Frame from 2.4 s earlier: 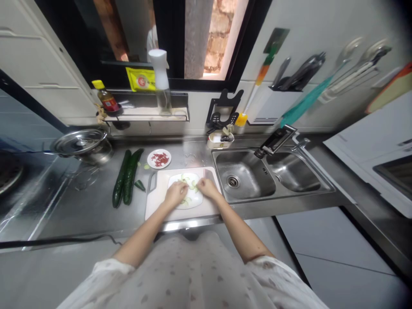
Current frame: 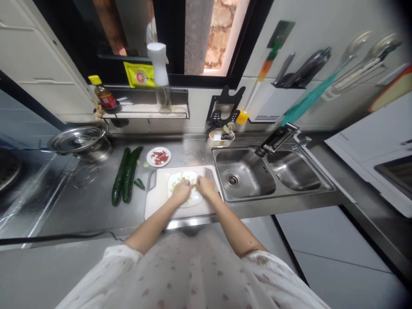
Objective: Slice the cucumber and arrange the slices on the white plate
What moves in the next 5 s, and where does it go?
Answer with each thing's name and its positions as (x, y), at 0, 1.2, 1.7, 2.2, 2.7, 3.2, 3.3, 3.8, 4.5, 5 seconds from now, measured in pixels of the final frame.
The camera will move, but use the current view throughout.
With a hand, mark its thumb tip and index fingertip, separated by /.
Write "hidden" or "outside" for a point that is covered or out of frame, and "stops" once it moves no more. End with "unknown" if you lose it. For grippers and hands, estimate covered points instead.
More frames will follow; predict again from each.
thin cucumber slice: hidden hidden hidden hidden hidden hidden hidden hidden (155, 161) (170, 170)
left hand: (190, 189)/(196, 185) (187, 188)/(191, 187) (161, 167)/(162, 165) (154, 160)/(154, 160) (157, 160)/(156, 158) (155, 159)/(154, 158) (155, 159)/(154, 158) (154, 159)/(154, 158) (157, 158)/(157, 160) (172, 168)/(171, 170)
right hand: (198, 183)/(198, 181) (196, 183)/(196, 182) (195, 185)/(194, 186) (199, 188)/(198, 190) (202, 189)/(201, 192) (202, 189)/(200, 192) (201, 189)/(200, 192) (202, 190)/(200, 192) (196, 188)/(194, 191) (189, 184)/(189, 186)

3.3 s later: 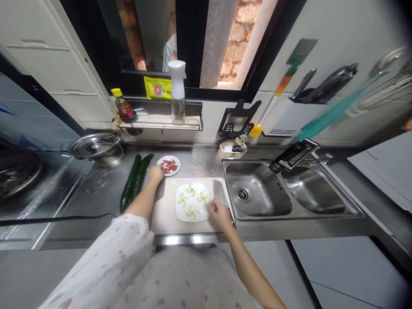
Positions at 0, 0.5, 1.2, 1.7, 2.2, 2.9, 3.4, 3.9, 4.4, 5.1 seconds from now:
thin cucumber slice: hidden hidden (164, 171) (179, 181) (190, 198) (192, 209) (190, 210) (191, 213) stops
left hand: (164, 168)/(163, 167) (163, 168)/(162, 167) (166, 168)/(166, 170) (181, 180)/(180, 181) (189, 198)/(187, 200) (192, 209)/(190, 212) (185, 207)/(185, 206) (188, 211)/(188, 211) stops
right hand: (210, 205)/(208, 207) (210, 206)/(208, 208) (204, 203)/(202, 206) (198, 198)/(197, 200) (195, 201)/(193, 200) (194, 210)/(193, 211) stops

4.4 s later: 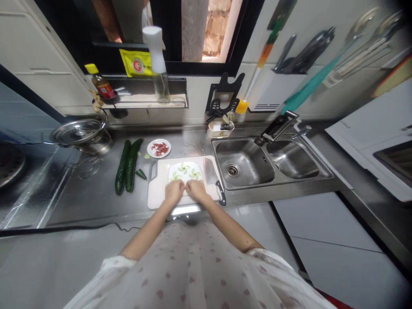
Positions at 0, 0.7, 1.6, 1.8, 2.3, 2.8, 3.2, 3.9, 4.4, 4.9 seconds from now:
thin cucumber slice: hidden hidden hidden hidden hidden hidden hidden hidden (160, 152) (173, 159)
left hand: (184, 186)/(182, 187) (183, 185)/(182, 186) (159, 170)/(158, 166) (155, 162)/(154, 160) (154, 153)/(153, 152) (156, 152)/(153, 154) (155, 153)/(153, 153) (158, 152)/(154, 154) (162, 151)/(162, 152) (174, 159)/(174, 161)
right hand: (187, 186)/(188, 189) (188, 185)/(189, 186) (196, 184)/(195, 185) (195, 182)/(193, 183) (196, 179)/(194, 180) (198, 177)/(196, 180) (199, 176)/(197, 177) (201, 180)/(199, 181) (191, 170)/(189, 172) (177, 159)/(175, 159)

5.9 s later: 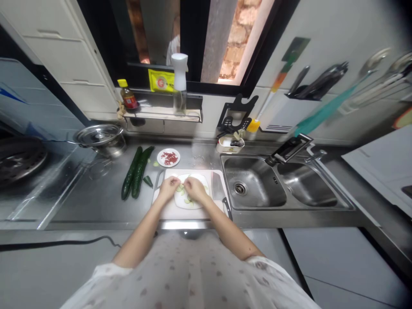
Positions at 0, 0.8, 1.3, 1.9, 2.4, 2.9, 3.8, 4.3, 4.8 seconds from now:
left hand: (179, 182)/(179, 182) (176, 187)/(177, 185) (179, 187)/(179, 186) (180, 187)/(179, 186) (178, 186)/(179, 185) (180, 187)/(179, 185) (179, 190)/(177, 187) (176, 189)/(174, 187) (172, 197)/(171, 191)
right hand: (186, 184)/(185, 186) (185, 186)/(185, 188) (184, 186)/(184, 189) (184, 186)/(184, 188) (186, 185)/(186, 186) (184, 186)/(185, 187) (197, 186)/(195, 188) (209, 192)/(207, 192) (210, 202)/(211, 196)

